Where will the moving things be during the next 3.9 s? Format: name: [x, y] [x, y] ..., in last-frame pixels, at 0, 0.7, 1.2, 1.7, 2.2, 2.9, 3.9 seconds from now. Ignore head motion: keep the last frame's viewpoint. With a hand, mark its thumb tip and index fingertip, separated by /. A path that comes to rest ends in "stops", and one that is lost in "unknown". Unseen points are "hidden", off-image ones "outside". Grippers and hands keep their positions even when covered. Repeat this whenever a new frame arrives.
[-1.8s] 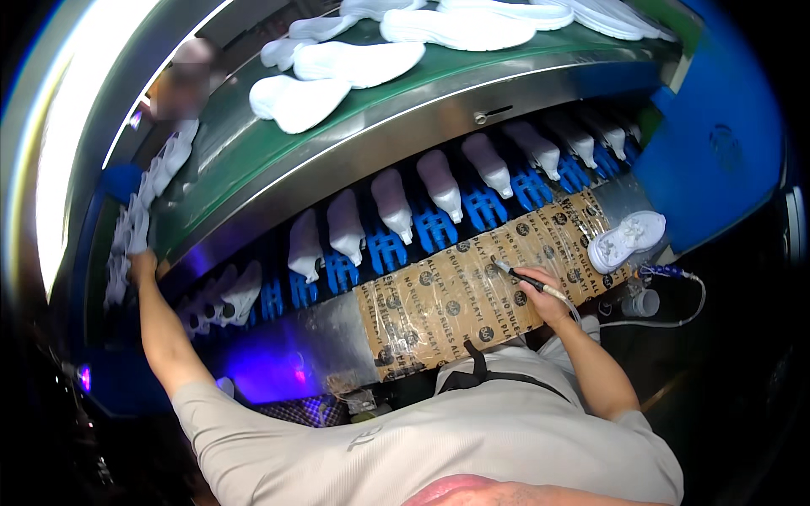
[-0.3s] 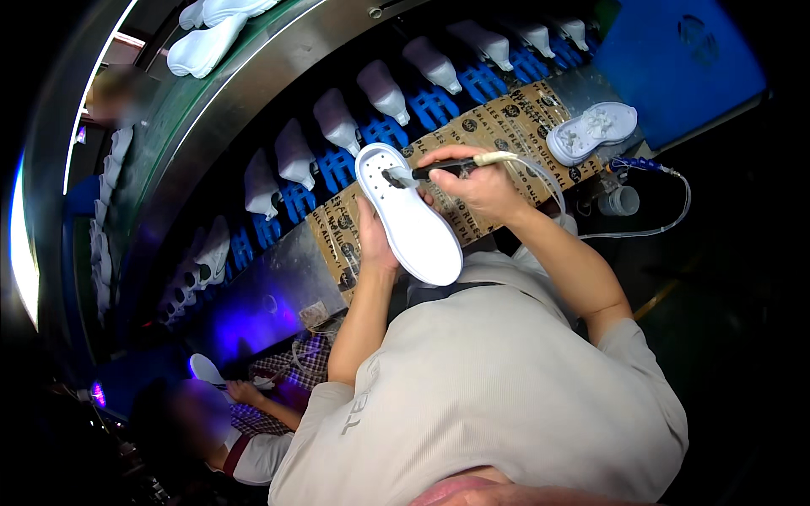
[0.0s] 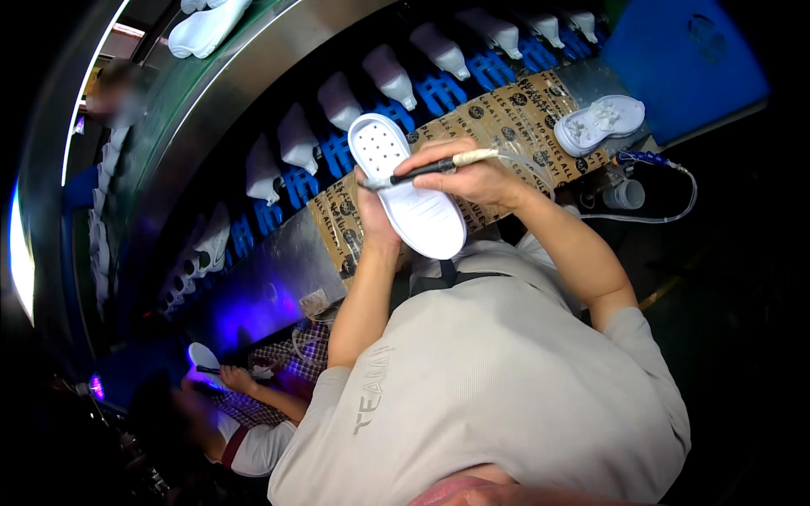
black glue brush with hose: [428, 168] [441, 220] [443, 206] [455, 184] [470, 162] [474, 139] [484, 154]
white shoe sole: [405, 187] [345, 153] [382, 125] [389, 162] [359, 179] [153, 113] hidden
left hand: [356, 169]/[392, 144] [289, 135]/[335, 99] [343, 78]/[393, 83] [405, 104]/[406, 120] [368, 122]/[378, 142] [109, 117]/[127, 98] [134, 122]/[113, 138]
right hand: [420, 186]/[399, 175] [425, 243]/[404, 232] [431, 223]/[411, 215] [445, 195]/[420, 186] [451, 188]/[426, 177] [463, 154]/[448, 133] [476, 160]/[467, 143]

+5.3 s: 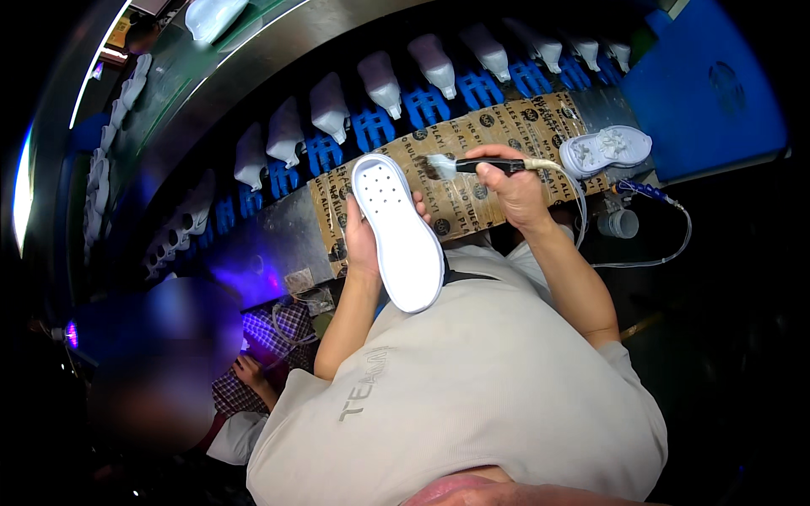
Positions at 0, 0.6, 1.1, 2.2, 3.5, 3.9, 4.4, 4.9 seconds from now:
black glue brush with hose: [491, 166] [427, 178] [427, 202] [450, 194] [437, 194] [486, 148] [500, 160] [501, 162]
white shoe sole: [397, 233] [395, 196] [352, 170] [393, 162] [384, 163] [359, 183] [224, 16] outside
left hand: [348, 196]/[402, 179] [342, 159]/[384, 140] [300, 138]/[350, 114] [434, 96]/[436, 121] [369, 101]/[414, 110] [336, 192]/[366, 168] [170, 57]/outside [173, 28]/[163, 40]
right hand: [476, 169]/[468, 154] [409, 187]/[396, 173] [403, 223]/[384, 205] [434, 211]/[416, 196] [421, 202]/[409, 179] [471, 153]/[465, 134] [491, 161]/[489, 148] [492, 167]/[488, 152]

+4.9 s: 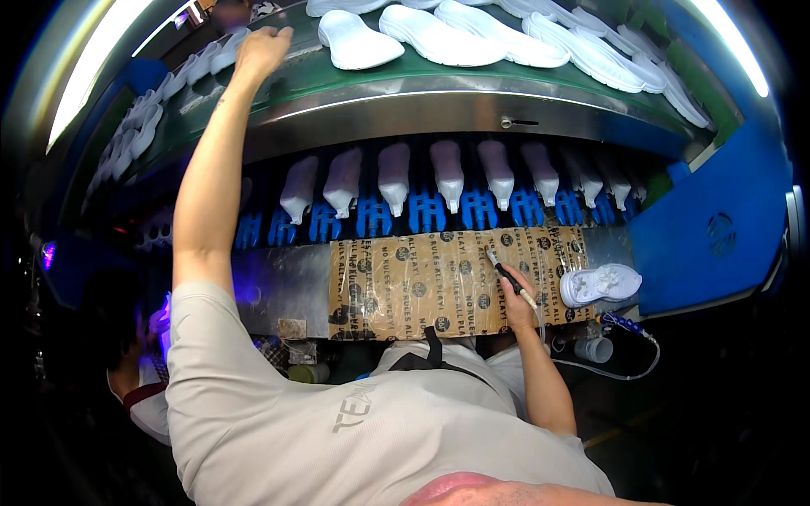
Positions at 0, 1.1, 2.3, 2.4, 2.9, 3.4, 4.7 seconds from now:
black glue brush with hose: [511, 280] [512, 279] [456, 278] [447, 301] [453, 322] [460, 310] [502, 296]
white shoe sole: hidden [220, 84] [419, 285] [414, 279] [391, 228] [442, 225] [399, 263]
left hand: [291, 29]/[273, 33] [175, 114]/[182, 108] [378, 238]/[423, 235] [375, 234]/[425, 233] [345, 180]/[407, 176] [435, 156]/[485, 190] [448, 221]/[436, 238]
right hand: [503, 281]/[504, 268] [504, 281]/[506, 267] [439, 285]/[432, 267] [431, 314]/[419, 298] [429, 335]/[416, 322] [442, 325]/[426, 309] [482, 308]/[469, 289]

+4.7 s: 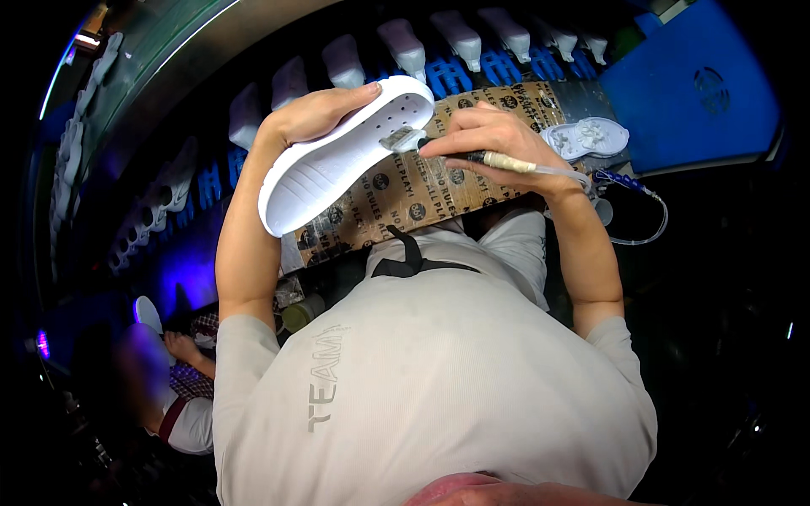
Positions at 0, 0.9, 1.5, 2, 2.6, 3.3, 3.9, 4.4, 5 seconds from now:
black glue brush with hose: [466, 154] [476, 136] [487, 147] [484, 151] [484, 145] [439, 140] [411, 191] [428, 216] [440, 202]
white shoe sole: [342, 152] [318, 182] outside stops
white shoe sole: hidden hidden hidden [82, 137] [129, 104] [390, 185] [368, 157] [330, 113] [395, 112]
left hand: [381, 88]/[379, 115] [301, 201]/[332, 178] outside [95, 150]/[77, 167] [82, 191]/[88, 155] [337, 158]/[394, 145] [318, 124]/[370, 106] [261, 83]/[332, 53] [380, 44]/[409, 71]
right hand: [446, 174]/[423, 153] [468, 142]/[463, 130] [476, 149]/[473, 136] [475, 155]/[471, 142] [474, 147]/[471, 135] [423, 148]/[412, 134] [398, 207]/[378, 190] [418, 246]/[393, 230] [421, 220]/[400, 206]

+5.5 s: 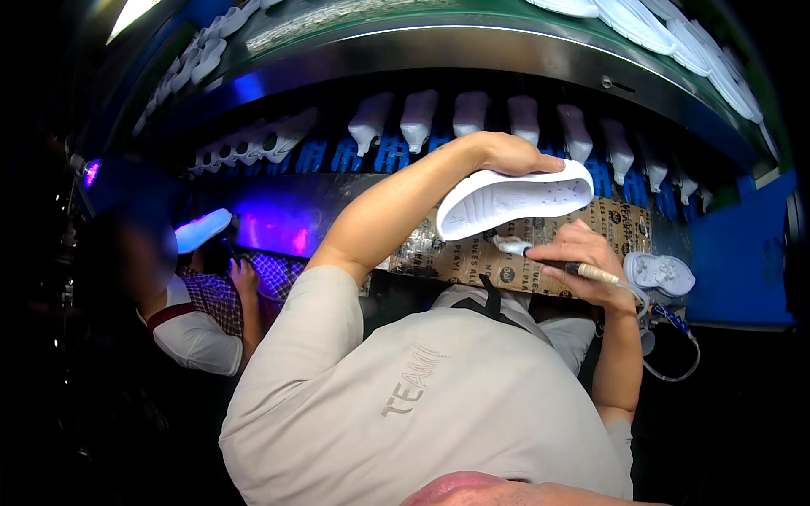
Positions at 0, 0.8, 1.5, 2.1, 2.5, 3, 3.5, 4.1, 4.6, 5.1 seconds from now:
black glue brush with hose: [557, 261] [597, 249] [568, 239] [561, 246] [563, 240] [594, 240] [524, 232] [507, 262] [524, 280] [541, 258]
white shoe sole: [514, 199] [474, 180] outside outside outside hidden hidden hidden hidden hidden
white shoe sole: hidden hidden outside outside outside [468, 256] [481, 234] [465, 189] [452, 146] [514, 157]
left hand: [566, 170]/[546, 174] [518, 124]/[514, 147] outside outside [279, 18]/[268, 18] [451, 200]/[501, 211] [468, 185]/[510, 190] [452, 144]/[507, 155] [433, 88]/[507, 101] [533, 84]/[574, 112]
right hand: [547, 262]/[537, 241] [581, 263]/[576, 236] [560, 241]/[561, 226] [553, 245]/[556, 230] [552, 237]/[555, 223] [584, 235]/[584, 223] [511, 233]/[506, 215] [494, 264]/[488, 243] [504, 292]/[492, 271] [516, 277]/[504, 255]

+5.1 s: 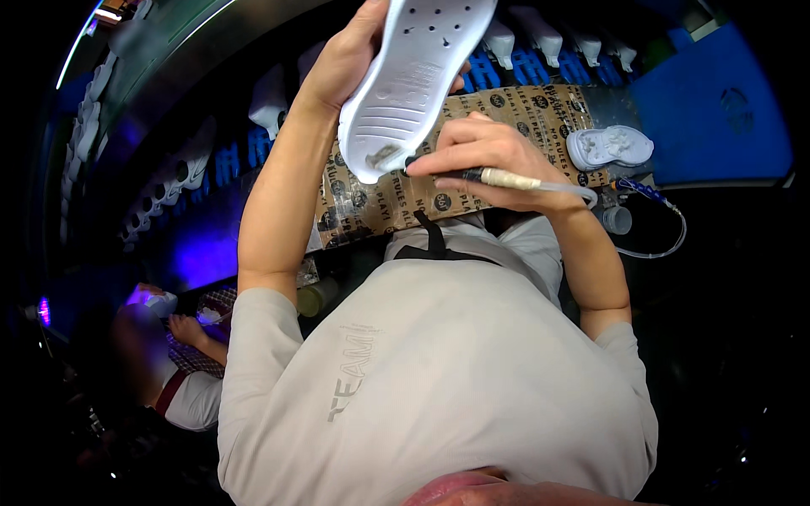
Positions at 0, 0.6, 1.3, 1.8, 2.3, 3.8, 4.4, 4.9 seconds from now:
black glue brush with hose: [462, 172] [481, 183] [510, 145] [516, 108] [484, 120] [505, 147] [512, 131] [437, 139]
white shoe sole: [411, 76] [416, 114] [379, 127] [376, 134] [365, 122] outside hidden hidden
white shoe sole: hidden hidden hidden hidden hidden [108, 99] [382, 181] [424, 171]
left hand: outside/[446, 3] [454, 48]/[442, 70] [421, 56]/[417, 86] [392, 58]/[420, 78] [338, 107]/[379, 90] [113, 118]/[97, 140] [322, 138]/[365, 117] [362, 130]/[412, 117]
right hand: [441, 203]/[417, 185] [462, 197]/[437, 181] [486, 166]/[464, 146] [487, 122]/[476, 92] [468, 133]/[456, 109] [496, 150]/[494, 136] [500, 130]/[497, 120] [423, 146]/[411, 126]

